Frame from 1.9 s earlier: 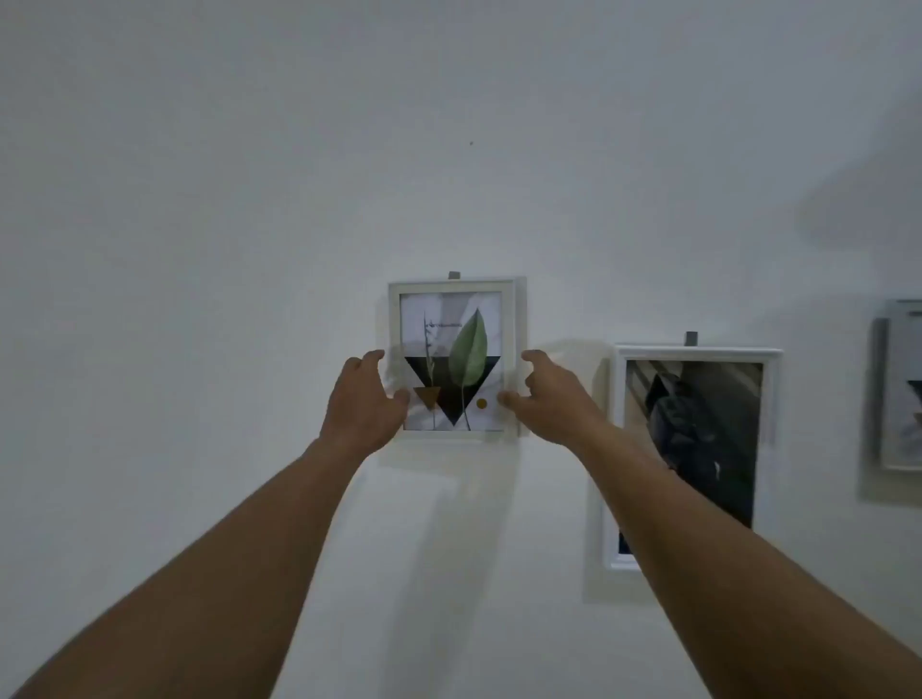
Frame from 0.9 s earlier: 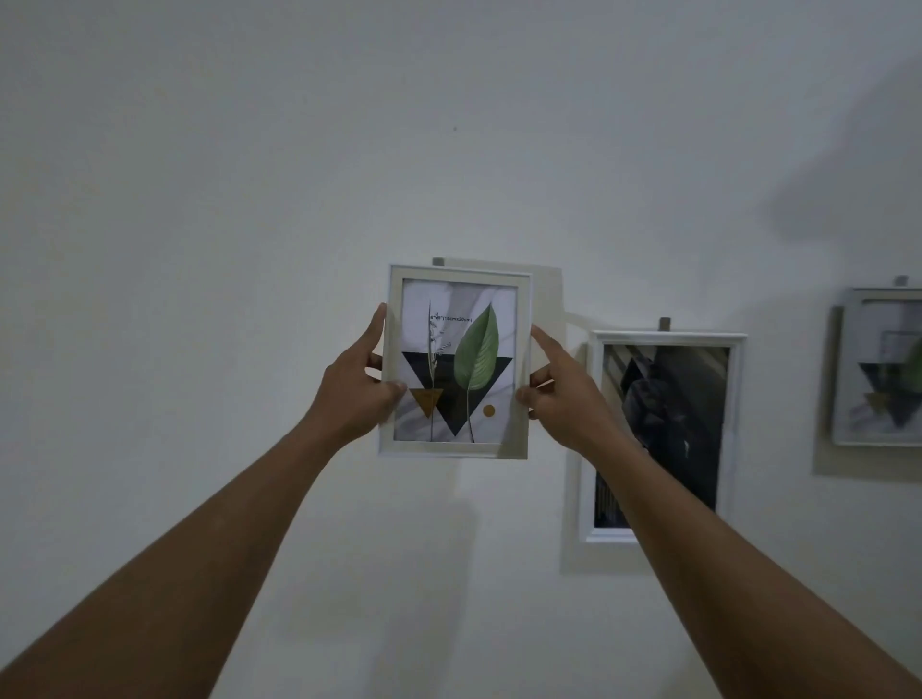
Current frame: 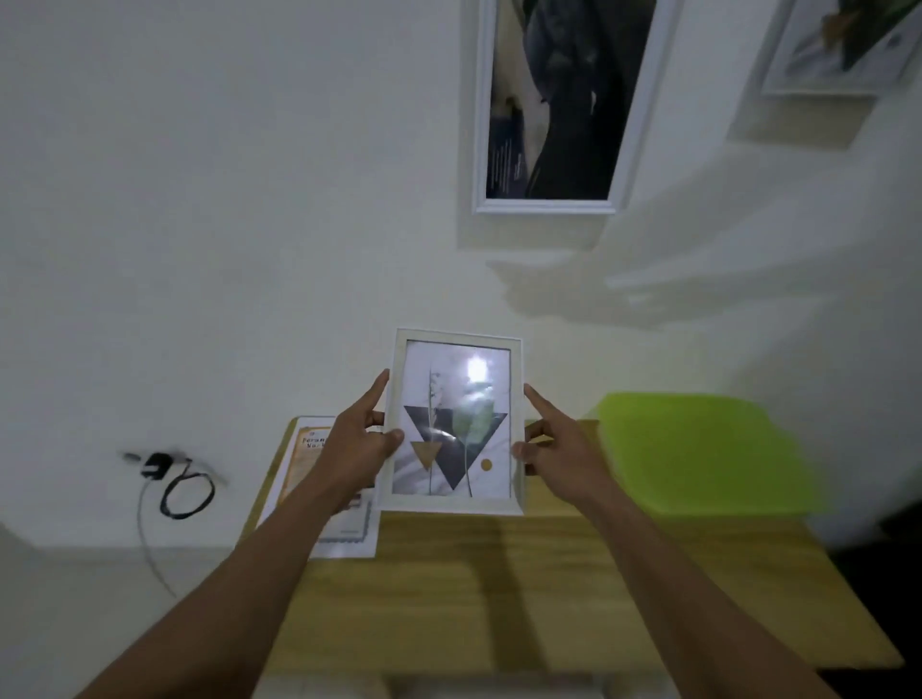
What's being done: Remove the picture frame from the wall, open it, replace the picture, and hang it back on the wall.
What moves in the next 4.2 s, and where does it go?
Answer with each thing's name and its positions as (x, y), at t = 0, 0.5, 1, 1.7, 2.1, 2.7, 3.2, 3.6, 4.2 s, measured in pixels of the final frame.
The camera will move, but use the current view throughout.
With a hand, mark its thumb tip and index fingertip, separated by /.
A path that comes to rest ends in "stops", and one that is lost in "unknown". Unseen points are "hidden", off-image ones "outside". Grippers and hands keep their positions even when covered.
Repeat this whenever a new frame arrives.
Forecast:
white picture frame: (454, 421) (469, 486) (478, 497) (496, 512) (479, 528) stops
brown backing board: hidden hidden hidden (495, 513) (479, 528) stops
leaf art print: (452, 419) (470, 484) (485, 502) hidden hidden hidden hidden hidden hidden
left hand: (399, 430)/(387, 366) (431, 513)/(427, 447) (464, 520)/(473, 461) (466, 526)/(445, 485) (458, 539)/(435, 490) (461, 557)/(435, 500) (456, 593)/(432, 509) stops
right hand: (519, 448)/(524, 387) (523, 514)/(523, 474) (469, 445)/(484, 421) (540, 476)/(536, 449) (510, 513)/(531, 476) (509, 531)/(518, 500) (497, 596)/(486, 575) (497, 595)/(483, 583) (496, 594)/(479, 579)

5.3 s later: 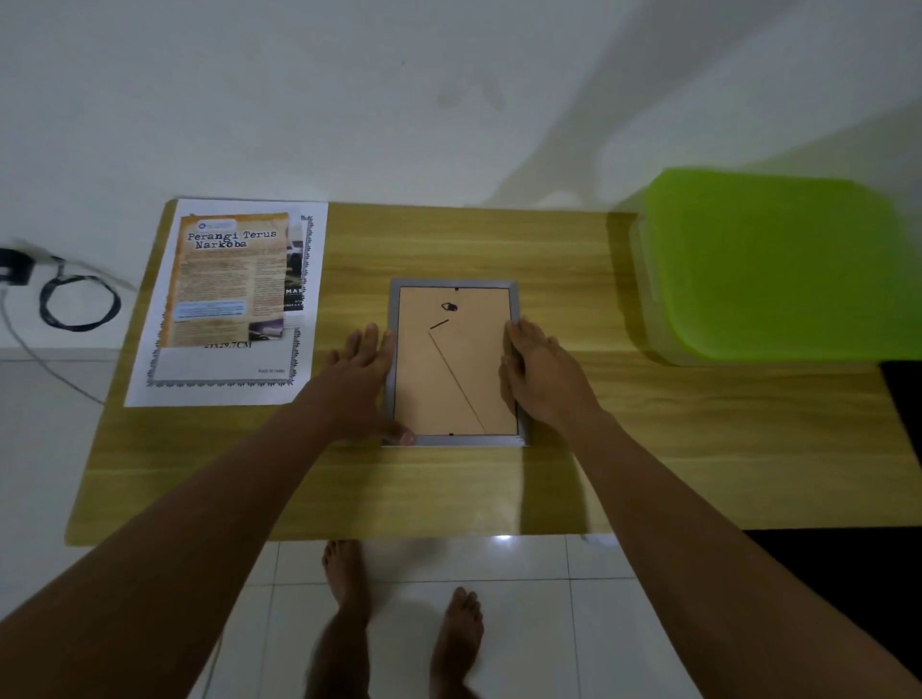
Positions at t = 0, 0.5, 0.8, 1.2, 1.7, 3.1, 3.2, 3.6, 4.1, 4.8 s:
left hand: (414, 436)/(389, 327) (414, 436)/(390, 328) (414, 436)/(389, 326) (416, 437)/(389, 327) (415, 436)/(388, 326) (417, 437)/(388, 325) (417, 436)/(387, 324) (416, 435)/(388, 323) (415, 437)/(388, 325) (394, 442)/(384, 324)
right hand: (511, 355)/(514, 320) (511, 356)/(513, 318) (511, 355)/(514, 319) (513, 355)/(512, 318) (466, 292)/(473, 275) (459, 280)/(464, 283) (460, 278)/(465, 282) (461, 276)/(464, 282) (455, 347)/(479, 323) (452, 368)/(473, 359)

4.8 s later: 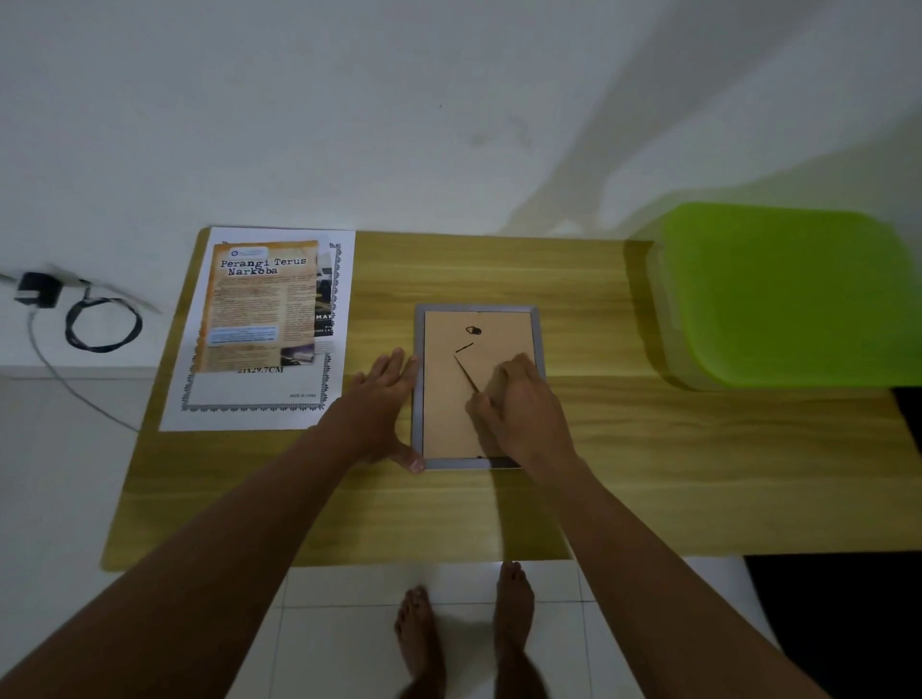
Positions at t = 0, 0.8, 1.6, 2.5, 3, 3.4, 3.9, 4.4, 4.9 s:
brown backing board: (478, 383) (480, 383) (480, 383) (480, 383) (479, 378) (528, 325) (588, 312) stops
left hand: (424, 466)/(414, 350) (424, 467)/(415, 350) (426, 465)/(414, 348) (424, 465)/(416, 349) (423, 466)/(413, 350) (422, 470)/(416, 349) (425, 466)/(420, 346) (428, 467)/(424, 346) (445, 451)/(415, 352)
right hand: (481, 393)/(500, 384) (487, 311)/(491, 303) (482, 302)/(488, 307) (473, 385)/(504, 358) (482, 390)/(505, 368) (535, 329)/(555, 316) (595, 307)/(615, 304) (568, 321)/(594, 298) (488, 395)/(509, 344)

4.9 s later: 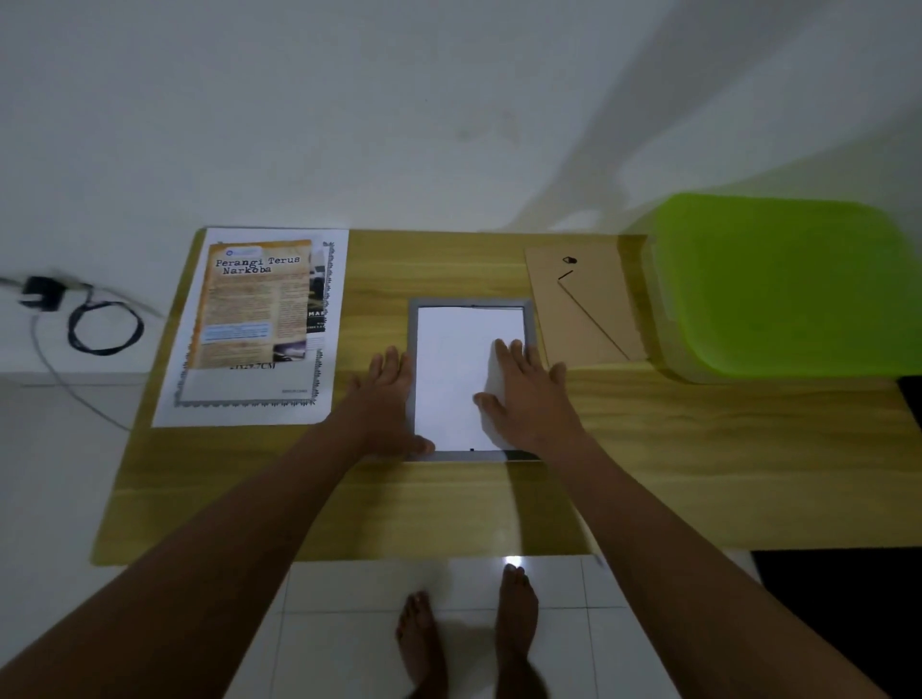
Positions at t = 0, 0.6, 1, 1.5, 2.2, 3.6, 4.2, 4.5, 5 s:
leaf art print: (470, 378) (457, 363) (473, 346) (513, 384) (605, 435) (639, 467) (659, 463) stops
left hand: (436, 447)/(406, 348) (437, 372)/(420, 335) (428, 348)/(425, 291) (502, 371)/(518, 321) (535, 404)/(509, 326) (628, 455)/(621, 404) (354, 363)/(337, 331) (240, 342)/(223, 313) (240, 345)/(212, 315)
right hand: (479, 390)/(500, 339) (489, 362)/(487, 323) (501, 349)/(516, 310) (526, 307)/(528, 292) (682, 374)/(669, 338) (686, 456)/(690, 424) (421, 348)/(430, 312) (296, 337)/(308, 310) (270, 340)/(279, 306)

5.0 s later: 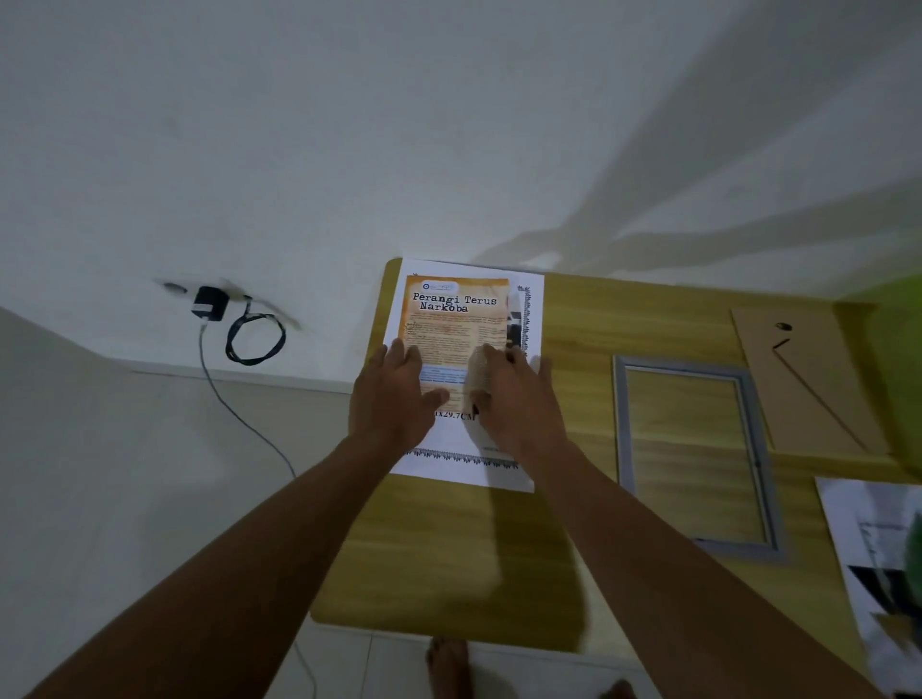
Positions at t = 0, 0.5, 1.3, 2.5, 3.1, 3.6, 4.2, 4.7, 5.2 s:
brown backing board: (807, 379) (807, 379) (807, 379) (807, 379) (807, 379) (807, 379) (807, 377) (847, 342) (732, 461)
orange flyer: (451, 343) (456, 345) (504, 339) (719, 473) (697, 456) stops
left hand: (448, 392)/(416, 355) (447, 392)/(419, 342) (462, 330)/(473, 285) (664, 458)/(657, 397) (675, 473)/(639, 413) (635, 446)/(626, 402) (628, 452)/(623, 403) (625, 451)/(622, 399) (630, 461)/(626, 401)
right hand: (478, 389)/(484, 351) (496, 353)/(490, 327) (555, 346)/(578, 303) (784, 471)/(785, 425) (737, 489)/(732, 438) (768, 428)/(777, 407) (807, 369)/(827, 363) (840, 337)/(879, 325) (726, 448)/(756, 438)

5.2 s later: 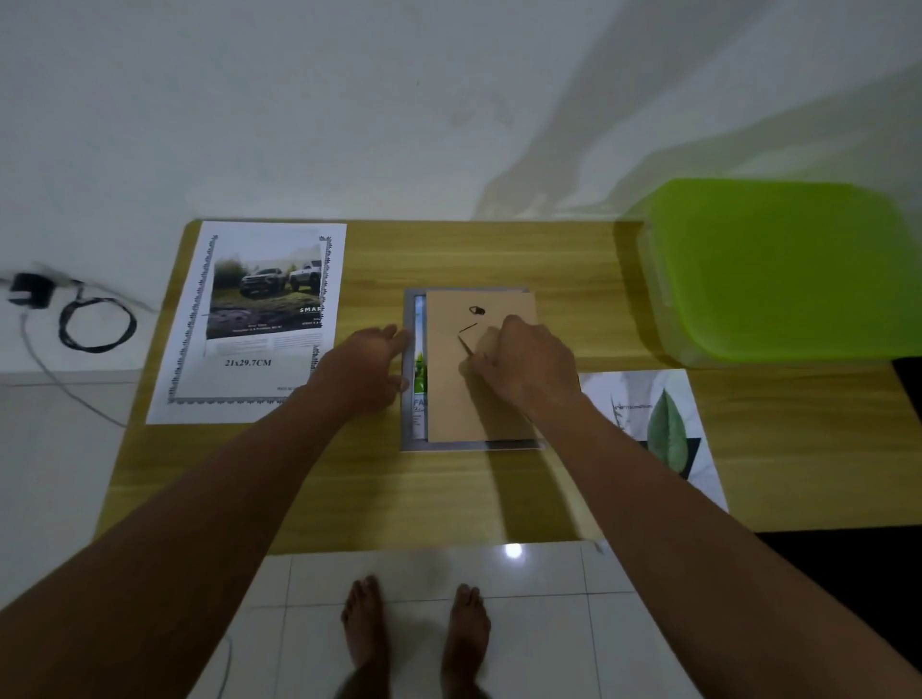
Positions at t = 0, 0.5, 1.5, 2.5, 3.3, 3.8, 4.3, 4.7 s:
right hand: (473, 352)/(506, 342) (462, 357)/(491, 348) (450, 408)/(476, 332) (460, 359)/(478, 333) (459, 355)/(485, 334) (483, 381)/(490, 350) (467, 428)/(487, 348) (465, 426)/(485, 348)

